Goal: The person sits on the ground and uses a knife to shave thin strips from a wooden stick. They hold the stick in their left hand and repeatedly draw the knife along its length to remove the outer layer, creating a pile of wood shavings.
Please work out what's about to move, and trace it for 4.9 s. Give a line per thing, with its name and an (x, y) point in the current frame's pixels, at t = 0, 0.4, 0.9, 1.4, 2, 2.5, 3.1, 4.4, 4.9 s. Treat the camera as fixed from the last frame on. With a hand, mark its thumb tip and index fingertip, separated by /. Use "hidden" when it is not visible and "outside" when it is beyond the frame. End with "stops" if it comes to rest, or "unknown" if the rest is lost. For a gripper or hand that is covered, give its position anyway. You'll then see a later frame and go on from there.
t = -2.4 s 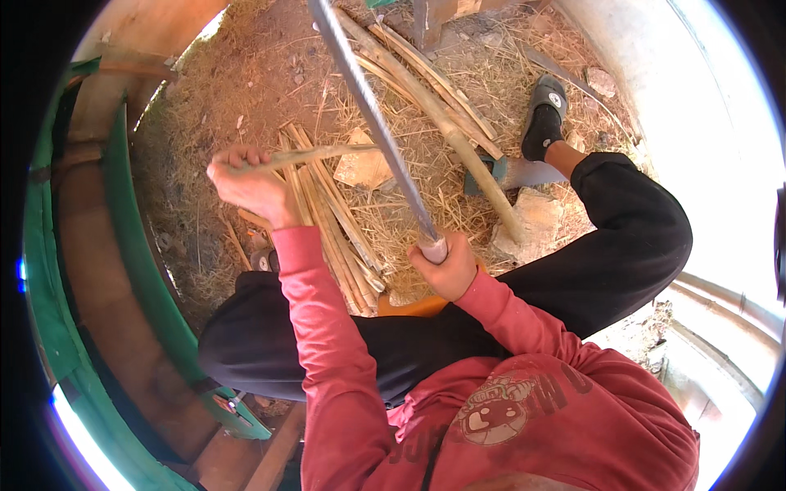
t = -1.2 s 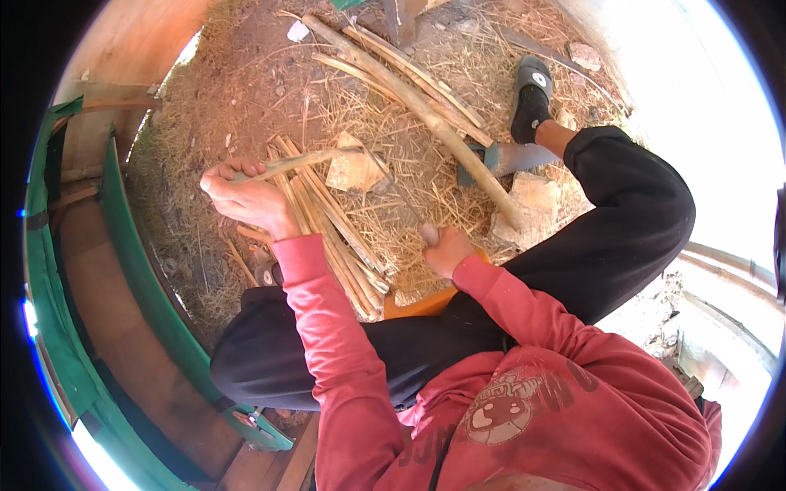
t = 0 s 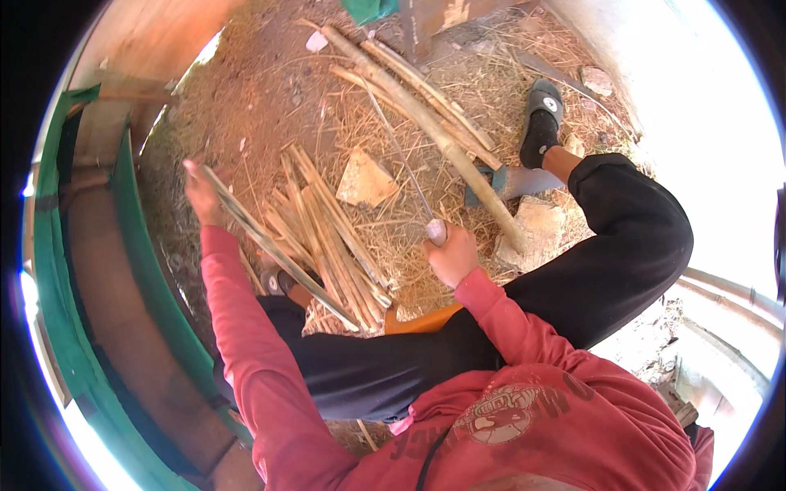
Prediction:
machete: (403, 162) (549, 136) (540, 125) (553, 131) (409, 145) (339, 234) (356, 225) (395, 164) (354, 185)
split bamboo stick: (432, 114) (432, 114) (435, 107) outside (265, 209) (270, 208) (283, 200) (318, 177) (313, 177)
left hand: (191, 166)/(197, 168) (445, 142)/(451, 132) (482, 155)/(487, 153) outside (151, 226)/(172, 227) (185, 224)/(210, 226) (202, 227)/(229, 232) (242, 174)/(275, 180) (232, 175)/(261, 184)
right hand: (428, 238)/(435, 240) (484, 215)/(492, 222) (480, 218)/(490, 225) (487, 219)/(495, 229) (425, 257)/(432, 262) (399, 304)/(418, 306) (411, 286)/(432, 294) (443, 279)/(451, 299) (424, 289)/(436, 295)

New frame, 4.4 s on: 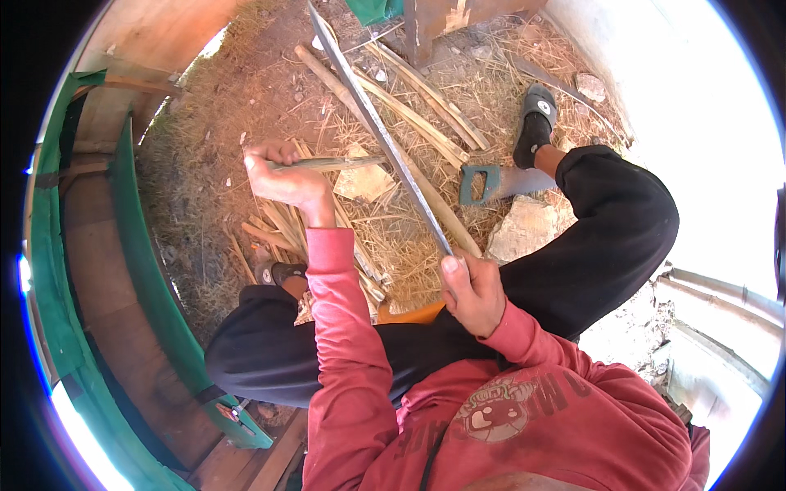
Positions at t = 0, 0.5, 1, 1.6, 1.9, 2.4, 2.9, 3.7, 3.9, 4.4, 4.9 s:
machete: (393, 153) (353, 173) (378, 203) (361, 196) (341, 170) (358, 179) (348, 167) (346, 144) (372, 183) (371, 197) (404, 200)
split bamboo stick: (319, 163) (314, 164) (309, 162) (308, 175) (309, 169) (314, 167) (322, 169) (313, 176) (314, 179) (318, 175) (317, 170)
left hand: (249, 153)/(280, 161) (239, 156)/(265, 165) (231, 157)/(257, 161) (235, 170)/(255, 178) (238, 166)/(257, 175) (264, 152)/(277, 166) (261, 160)/(279, 171) (249, 173)/(276, 173) (251, 190)/(276, 186) (258, 178)/(280, 173) (261, 172)/(284, 172)
right hand: (437, 263)/(444, 286) (418, 273)/(429, 282) (415, 256)/(433, 269) (400, 247)/(421, 272) (393, 248)/(405, 266) (387, 229)/(405, 253) (380, 212)/(396, 247) (395, 224)/(405, 252) (412, 251)/(427, 275) (415, 259)/(429, 283) (431, 246)/(443, 279)

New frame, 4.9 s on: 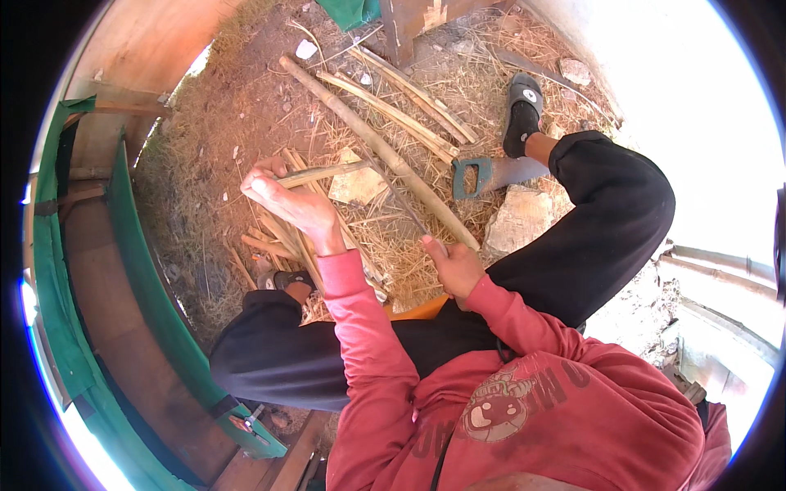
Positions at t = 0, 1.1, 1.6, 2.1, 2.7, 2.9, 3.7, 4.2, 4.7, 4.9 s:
machete: (395, 199) (332, 178) (325, 174) (320, 185) (357, 209) (372, 202) (378, 170) (349, 189) (368, 213) (345, 198)
split bamboo stick: (307, 176) (307, 195) (306, 195) (305, 196) (298, 202) (295, 204) (229, 240) (263, 218) (256, 211) (258, 213)
left hand: (252, 180)/(274, 179) (248, 211)/(267, 209) (249, 212)/(269, 209) (247, 211)/(267, 210) (225, 235)/(244, 228) (223, 237)/(241, 231) (135, 323)/(147, 320) (171, 256)/(193, 252) (177, 218)/(195, 223) (184, 216)/(200, 222)
right hand: (426, 242)/(440, 274) (391, 244)/(411, 271) (383, 247)/(403, 270) (386, 250)/(403, 267) (388, 251)/(403, 260) (397, 239)/(411, 258) (406, 226)/(420, 253) (386, 235)/(404, 259) (394, 234)/(409, 253) (383, 234)/(401, 249)

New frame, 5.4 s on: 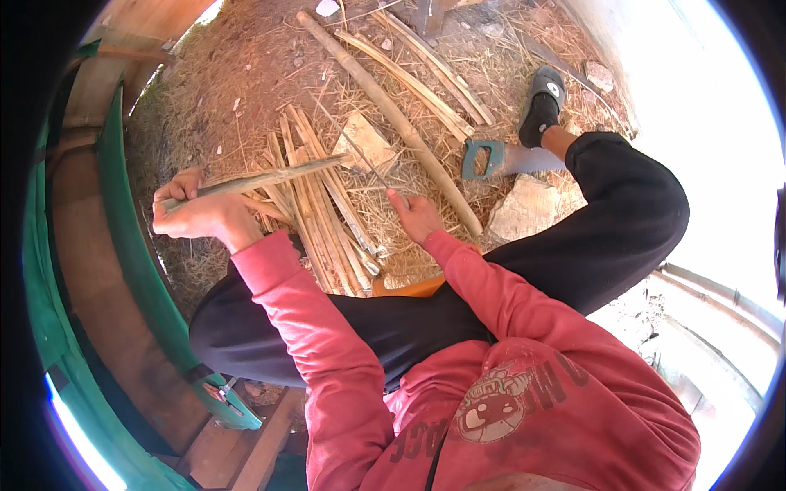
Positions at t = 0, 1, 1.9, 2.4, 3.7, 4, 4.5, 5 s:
machete: (359, 152) (376, 171) (341, 134) (369, 141) (363, 176) (333, 155) stops
split bamboo stick: (252, 182) (254, 177) (258, 163) (258, 152) (249, 183) (246, 191) (249, 184) (250, 180)
left hand: (159, 203)/(180, 203) (160, 209)/(180, 204) (170, 185)/(194, 177) (177, 155)/(198, 160) (150, 215)/(173, 211) (150, 228)/(169, 226) (150, 222)/(171, 214) (150, 218)/(177, 202)
right hand: (391, 193)/(402, 217) (397, 196)/(415, 213) (391, 188)/(398, 203) (398, 183)/(405, 210) (389, 197)/(405, 214) (375, 202)/(394, 215) stops

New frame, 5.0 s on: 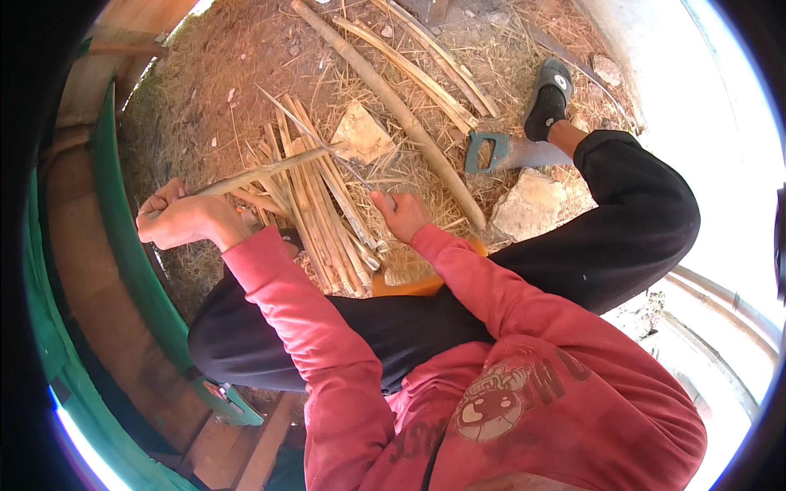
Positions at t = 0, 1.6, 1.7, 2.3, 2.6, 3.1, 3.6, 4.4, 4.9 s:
machete: (327, 147) (462, 81) (459, 81) (394, 92) (378, 152) (382, 122) (362, 135) (360, 115) (354, 130)
split bamboo stick: (242, 179) (303, 203) (303, 203) (211, 185) (252, 120) (253, 135) (254, 131) (250, 160) (247, 135)
left hand: (139, 225)/(166, 206) (130, 316)/(142, 313) (128, 316)/(141, 312) (123, 233)/(158, 202) (212, 132)/(246, 137) (226, 136)/(246, 141) (227, 137)/(254, 141) (227, 163)/(244, 159) (231, 133)/(256, 139)
right hand: (376, 197)/(390, 211) (426, 125)/(420, 137) (424, 126)/(419, 138) (391, 156)/(397, 172) (389, 197)/(407, 204) (399, 193)/(410, 200) (390, 199)/(401, 198) (393, 191)/(403, 191) (398, 200)/(412, 201)

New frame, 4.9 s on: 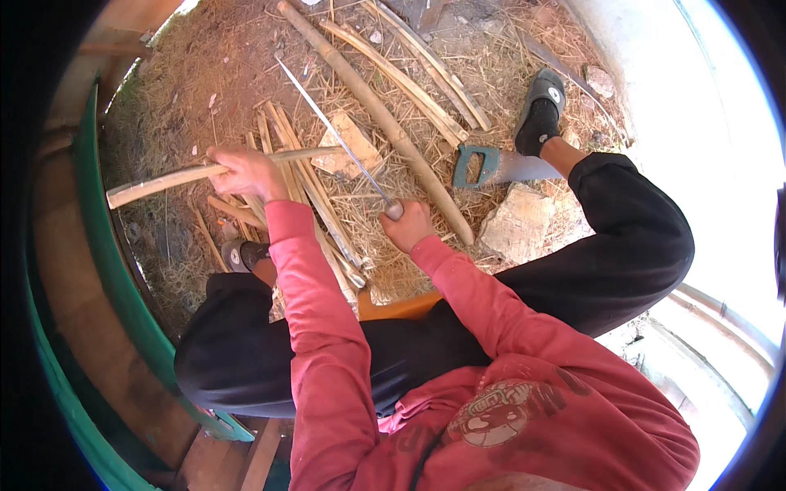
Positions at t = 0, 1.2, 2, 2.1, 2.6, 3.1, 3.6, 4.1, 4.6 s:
machete: (340, 141) (372, 190) (338, 151) (336, 166) (350, 192) (375, 100) (508, 80) (487, 58) (413, 38)
split bamboo stick: (224, 168) (219, 183) (217, 176) (218, 181) (213, 176) (227, 165) (309, 165) hidden hidden
split bamboo stick: (400, 76) (400, 76) (400, 76) (400, 76) (400, 76) (400, 76) (395, 68) (316, 3) (261, 151)
left hand: (210, 147)/(236, 154) (213, 166)/(230, 166) (209, 154)/(228, 164) (210, 158)/(229, 169) (216, 146)/(233, 162) (222, 156)/(219, 165) (455, 136)/(463, 121) outside (135, 87)/(194, 31)
right hand: (385, 216)/(399, 217) (400, 233)/(417, 234) (377, 217)/(390, 214) (379, 226)/(391, 223) (386, 238)/(393, 228) (393, 181)/(400, 185) (469, 133)/(467, 148) (448, 136)/(449, 151) (412, 150)/(416, 159)

